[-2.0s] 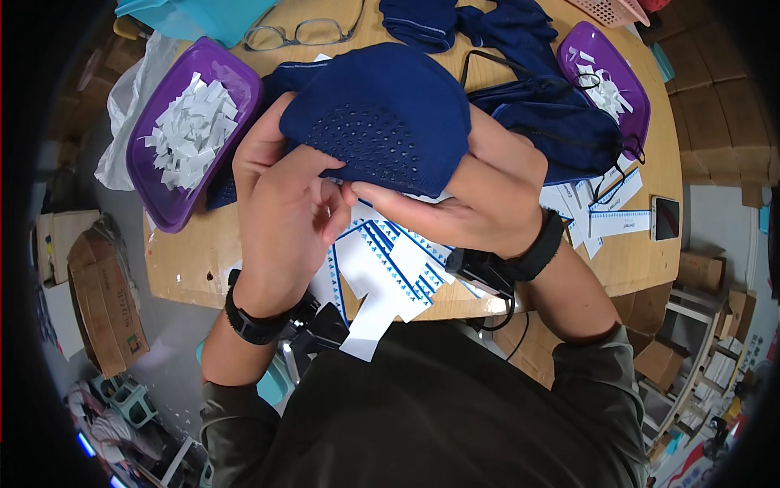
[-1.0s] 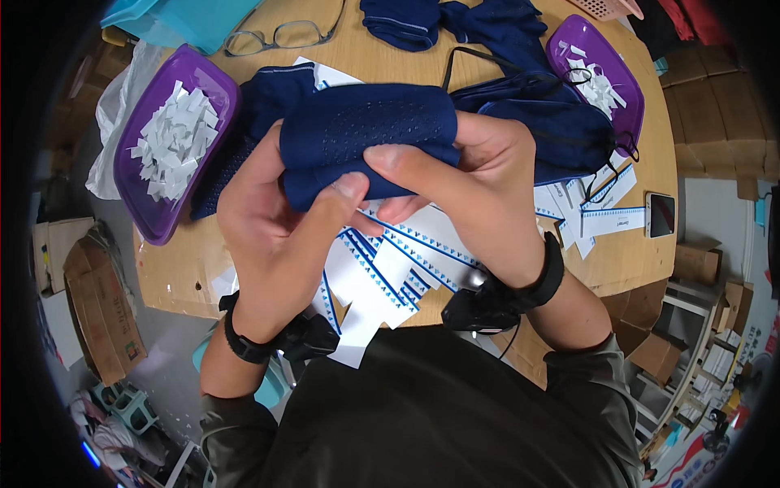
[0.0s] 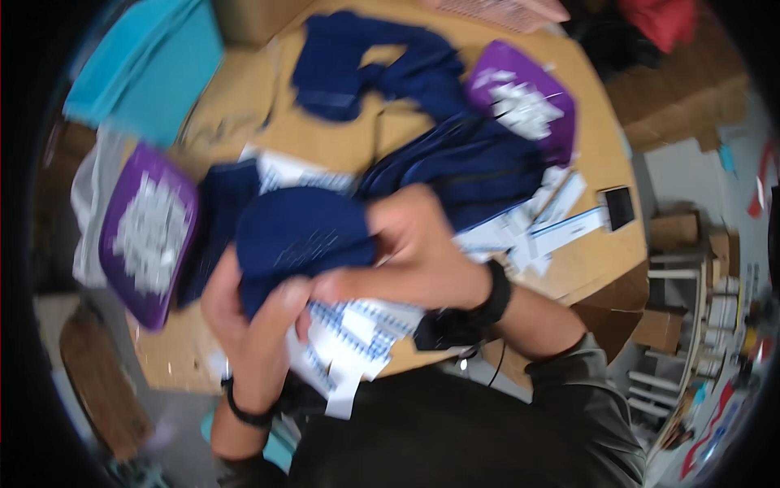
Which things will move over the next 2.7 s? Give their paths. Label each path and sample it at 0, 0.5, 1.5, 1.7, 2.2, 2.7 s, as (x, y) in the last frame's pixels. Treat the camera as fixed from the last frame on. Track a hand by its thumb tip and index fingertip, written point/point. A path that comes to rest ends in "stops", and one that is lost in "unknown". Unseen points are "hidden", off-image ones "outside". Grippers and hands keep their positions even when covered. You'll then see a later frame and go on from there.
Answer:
navy blue sock with grip dots: (302, 242) (287, 272) (285, 281) (296, 277) (302, 281) (332, 285)
left hand: (296, 279)/(282, 230) (265, 277)/(265, 266) (259, 272)/(256, 265) (278, 290)/(272, 280) (304, 298)/(295, 274) (324, 294)/(320, 265)
right hand: (331, 286)/(323, 264) (302, 284)/(285, 243) (304, 295)/(284, 259) (310, 299)/(291, 261) (321, 286)/(300, 248) (346, 309)/(337, 263)

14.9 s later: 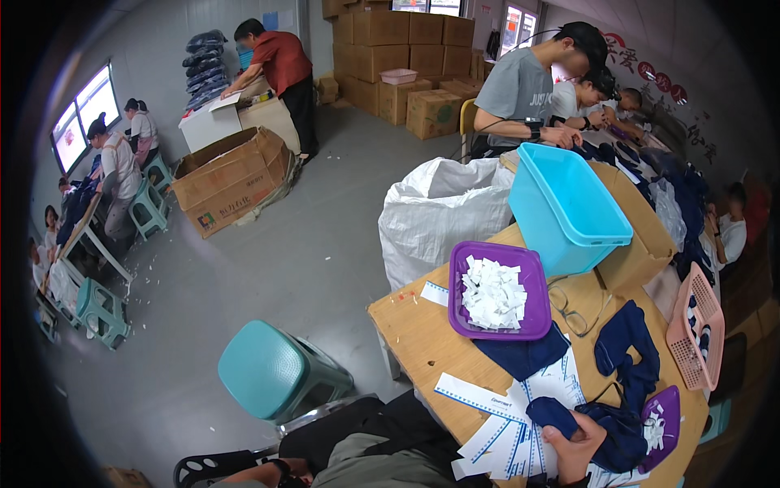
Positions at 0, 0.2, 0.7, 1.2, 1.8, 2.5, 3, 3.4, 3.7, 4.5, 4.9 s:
navy blue sock with grip dots: (555, 417) (553, 417) (550, 416) (541, 425) (531, 416) (520, 436) (557, 419) (584, 412) (587, 412) (574, 417) (570, 422)
left hand: (311, 480)/(308, 482) (311, 481)/(308, 484) (311, 480)/(309, 482) (293, 465)/(292, 470) (370, 424)/(375, 425) (495, 446)/(514, 413) (542, 422)/(555, 402) (573, 413)/(589, 395) (575, 408)/(588, 402) (557, 409)/(582, 398) (557, 410)/(577, 397)
right hand: (545, 431)/(566, 414) (546, 430)/(566, 414) (544, 429)/(559, 413) (538, 430)/(550, 422) (531, 421)/(538, 413) (522, 447)/(532, 433) (556, 424)/(580, 399) (575, 421)/(589, 407) (587, 424)/(597, 405) (579, 413)/(590, 401) (579, 428)/(585, 409)

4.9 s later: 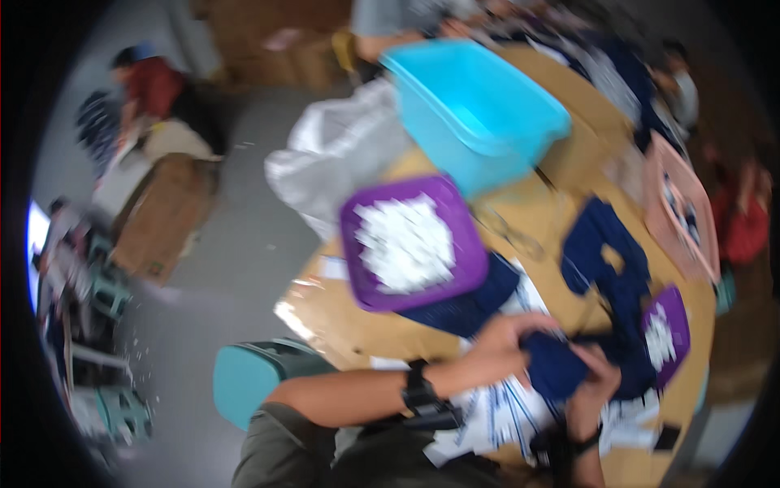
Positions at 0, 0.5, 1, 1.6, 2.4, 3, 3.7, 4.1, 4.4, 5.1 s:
navy blue sock with grip dots: (555, 365) (540, 366) (538, 361) (532, 361) (547, 363) (550, 363) (554, 355) (563, 360) (571, 357) (596, 339)
left hand: (533, 355)/(555, 334) (540, 354)/(550, 336) (543, 344)/(532, 343) (543, 336)/(534, 338) (540, 339)/(549, 338) (541, 360)/(553, 334) (533, 336)/(552, 336) (538, 349)/(553, 343) (543, 351)/(553, 342) (432, 410)/(440, 398)
right hand: (568, 367)/(569, 345) (545, 369)/(560, 339) (536, 364)/(550, 337) (540, 362)/(550, 340) (548, 370)/(559, 345) (553, 362)/(561, 341) (560, 358)/(565, 336) (569, 362)/(574, 340) (549, 371)/(575, 348) (592, 360)/(595, 332)

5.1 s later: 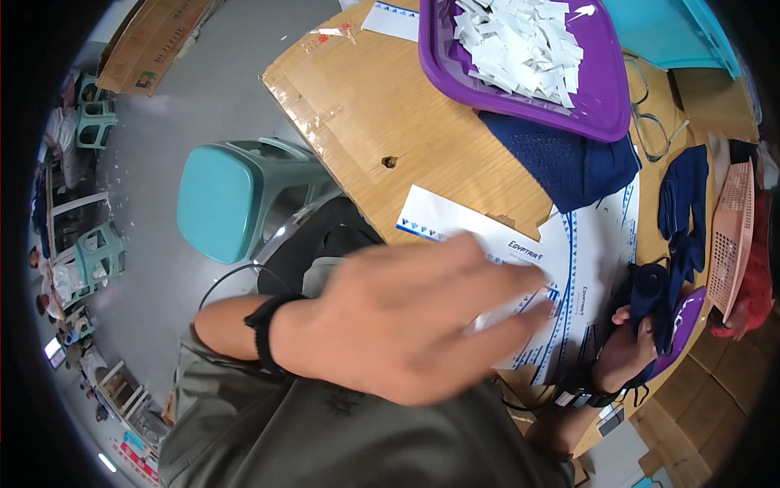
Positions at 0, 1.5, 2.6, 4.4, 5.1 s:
navy blue sock with grip dots: (651, 299) (650, 291) (655, 279) (631, 288) (624, 292)
left hand: (487, 316)/(510, 302) (356, 201)/(409, 147) (426, 220)/(427, 197) (363, 215)/(380, 211) (364, 216)/(387, 208)
right hand: (642, 321)/(648, 287) (648, 308)/(651, 280) (648, 294)/(648, 274) (624, 302)/(634, 280) (621, 308)/(629, 281)

